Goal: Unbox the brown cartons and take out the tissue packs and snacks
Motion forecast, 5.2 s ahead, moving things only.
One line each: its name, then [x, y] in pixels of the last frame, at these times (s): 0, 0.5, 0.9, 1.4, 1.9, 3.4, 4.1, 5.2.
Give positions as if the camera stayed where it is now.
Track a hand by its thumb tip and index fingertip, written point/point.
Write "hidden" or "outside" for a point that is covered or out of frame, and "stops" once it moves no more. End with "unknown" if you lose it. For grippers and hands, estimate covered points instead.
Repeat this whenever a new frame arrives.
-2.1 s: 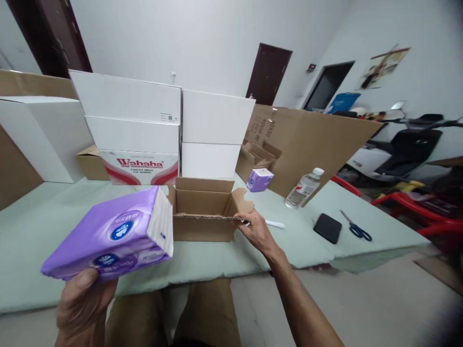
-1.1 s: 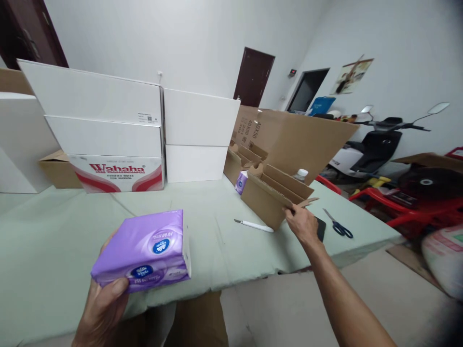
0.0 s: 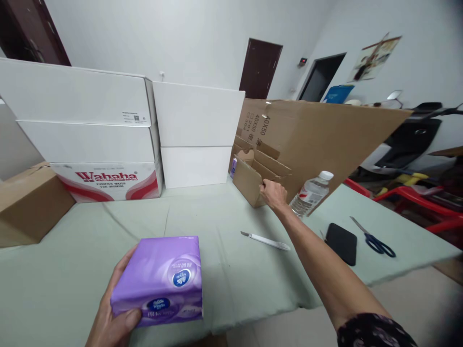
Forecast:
purple tissue pack: [159, 280] [170, 276] [201, 287] [263, 214] [262, 194] [255, 191] stops
small brown carton: [257, 178] [251, 172] [248, 167] stops
small brown carton: [30, 204] [30, 204] [30, 204] [30, 204] [30, 204] outside [115, 292] [124, 285]
white utility knife: [266, 241] [266, 241] [266, 241] [266, 241] [266, 241] [266, 241] [239, 246] [246, 235]
left hand: [140, 295]/[139, 249] [150, 290]/[145, 244] [192, 309]/[176, 242] [192, 301]/[187, 263] [187, 301]/[192, 279] outside [122, 287]/[137, 230] [124, 261]/[141, 227]
right hand: [262, 185]/[261, 186] [257, 181]/[258, 174] [232, 289]/[218, 219] [254, 210]/[277, 192] [254, 206]/[263, 201] [247, 244]/[246, 241] [246, 248]/[244, 241] [253, 244]/[251, 237]

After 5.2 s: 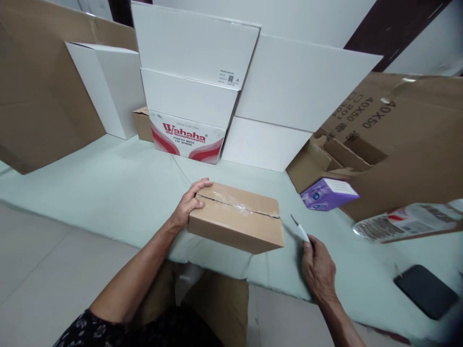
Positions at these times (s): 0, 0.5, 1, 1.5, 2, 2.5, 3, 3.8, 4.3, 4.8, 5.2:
small brown carton: [236, 218] [233, 217] [223, 217] [223, 216] [231, 216] [233, 217] [234, 217] [236, 222] [233, 226] [235, 227] [236, 222]
white utility knife: [302, 231] [301, 214] [246, 206] [243, 204] [280, 215] [311, 220] [292, 239] hidden hidden hidden hidden
left hand: [200, 205]/[211, 185] [201, 204]/[210, 186] [201, 204]/[210, 192] [201, 204]/[210, 192] [200, 204]/[208, 192] [199, 203]/[207, 192] [199, 203]/[207, 192] [197, 214]/[193, 211] [200, 225]/[205, 220] [196, 224]/[208, 218] [194, 224]/[210, 222]
right hand: [305, 242]/[301, 235] [301, 224]/[294, 226] [246, 207]/[251, 215] [248, 203]/[255, 212] [290, 214]/[304, 227] [325, 224]/[335, 234] [301, 243]/[297, 242] [278, 233]/[281, 228] [277, 253]/[276, 251] [307, 260]/[282, 244] [259, 216]/[255, 201]

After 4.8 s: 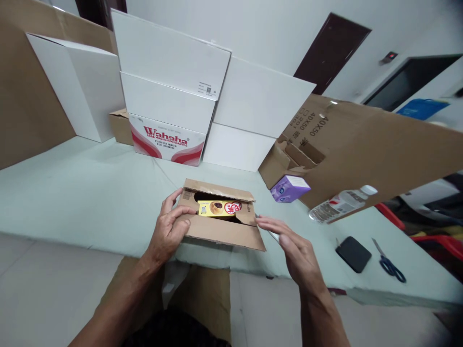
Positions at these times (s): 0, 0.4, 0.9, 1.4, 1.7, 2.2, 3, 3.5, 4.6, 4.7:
small brown carton: [220, 218] [220, 214] [220, 212] [222, 212] [219, 213] [218, 213] [218, 215] [191, 183] stops
yellow snack box: [219, 208] [219, 208] [219, 208] [219, 208] [219, 208] [223, 209] [235, 192] hidden [284, 262] [283, 257]
left hand: [185, 220]/[195, 214] [183, 220]/[198, 217] [181, 224]/[201, 211] [186, 223]/[198, 204] [185, 221]/[179, 191] [185, 223]/[176, 193] [191, 217]/[182, 189] [187, 251]/[178, 198] [185, 244]/[187, 198] [187, 240]/[188, 197]
right hand: [275, 237]/[257, 227] [238, 207]/[235, 195] [230, 206]/[232, 188] [253, 202]/[245, 190] [269, 209]/[262, 202] [251, 210]/[244, 205] [249, 185]/[248, 175] [275, 180]/[264, 196] [272, 253]/[290, 223] [271, 253]/[290, 223]

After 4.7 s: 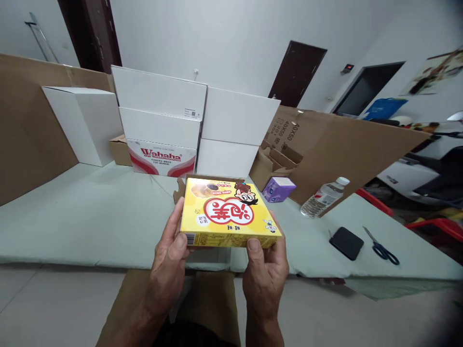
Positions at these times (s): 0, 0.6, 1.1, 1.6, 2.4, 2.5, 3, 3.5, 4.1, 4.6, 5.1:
purple tissue pack: [279, 190] [279, 190] [279, 190] [279, 190] [279, 190] [279, 190] [279, 190] [266, 170] [258, 162] hidden hidden
small brown carton: [182, 187] [182, 187] [182, 187] [182, 187] [339, 217] [330, 217] [304, 201] [289, 188] [277, 175] [271, 171] [270, 166]
yellow snack box: [229, 210] [227, 212] [175, 205] [132, 200] [191, 217] [196, 219] [206, 219] [207, 218] [208, 218] [217, 222] [254, 237]
left hand: [183, 230]/[183, 200] [181, 228]/[181, 200] [141, 214]/[139, 197] [106, 211]/[104, 196] [173, 218]/[168, 207] [178, 219]/[172, 208] [192, 218]/[183, 208] [194, 214]/[186, 207] [196, 212]/[185, 206] [205, 214]/[193, 209] [230, 232]/[218, 214]
right hand: [251, 236]/[267, 213] [249, 236]/[266, 213] [248, 250]/[258, 227] [245, 225]/[241, 210] [353, 243]/[354, 253] [345, 241]/[346, 248] [311, 219]/[311, 223] [298, 192]/[295, 201] [281, 179]/[282, 184] [271, 180]/[281, 167] [257, 228]/[245, 221]

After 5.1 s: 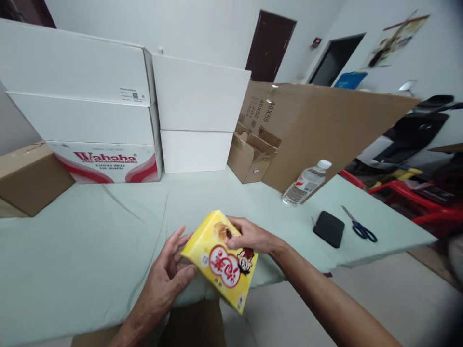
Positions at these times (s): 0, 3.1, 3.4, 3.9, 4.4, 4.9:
small brown carton: [33, 179] outside [50, 242] [155, 236] [152, 239] [137, 243]
white utility knife: [246, 229] [246, 229] [246, 229] [246, 229] [236, 220] [184, 217]
yellow snack box: [223, 260] [252, 169] stops
left hand: [191, 258]/[182, 227] outside [5, 287]/outside [115, 249]/[109, 205] [121, 239]/[129, 210] [120, 241]/[131, 211]

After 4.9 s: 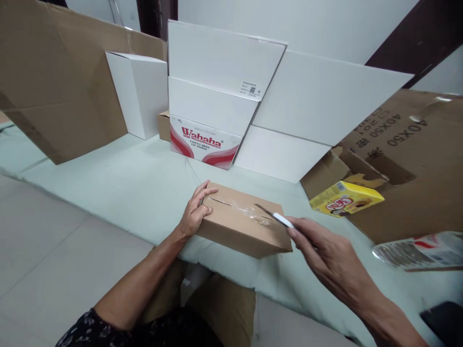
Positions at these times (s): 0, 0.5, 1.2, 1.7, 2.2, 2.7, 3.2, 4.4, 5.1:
white utility knife: [279, 219] [237, 205] [263, 213] [311, 232] [299, 254] [330, 284] [330, 284] hidden hidden
left hand: [208, 210]/[217, 191] [208, 211]/[217, 189] [206, 210]/[215, 191] [206, 210]/[214, 192] [205, 207]/[212, 190] [209, 215]/[206, 202] [198, 219]/[206, 213] [209, 226]/[222, 205] [205, 220]/[190, 193]
right hand: [291, 227]/[282, 226] [248, 206]/[252, 213] [288, 216]/[286, 227] [320, 239]/[314, 240] [303, 258]/[302, 250] [276, 235]/[286, 221] [288, 274]/[281, 262] [269, 216]/[265, 197] [296, 227]/[286, 221]

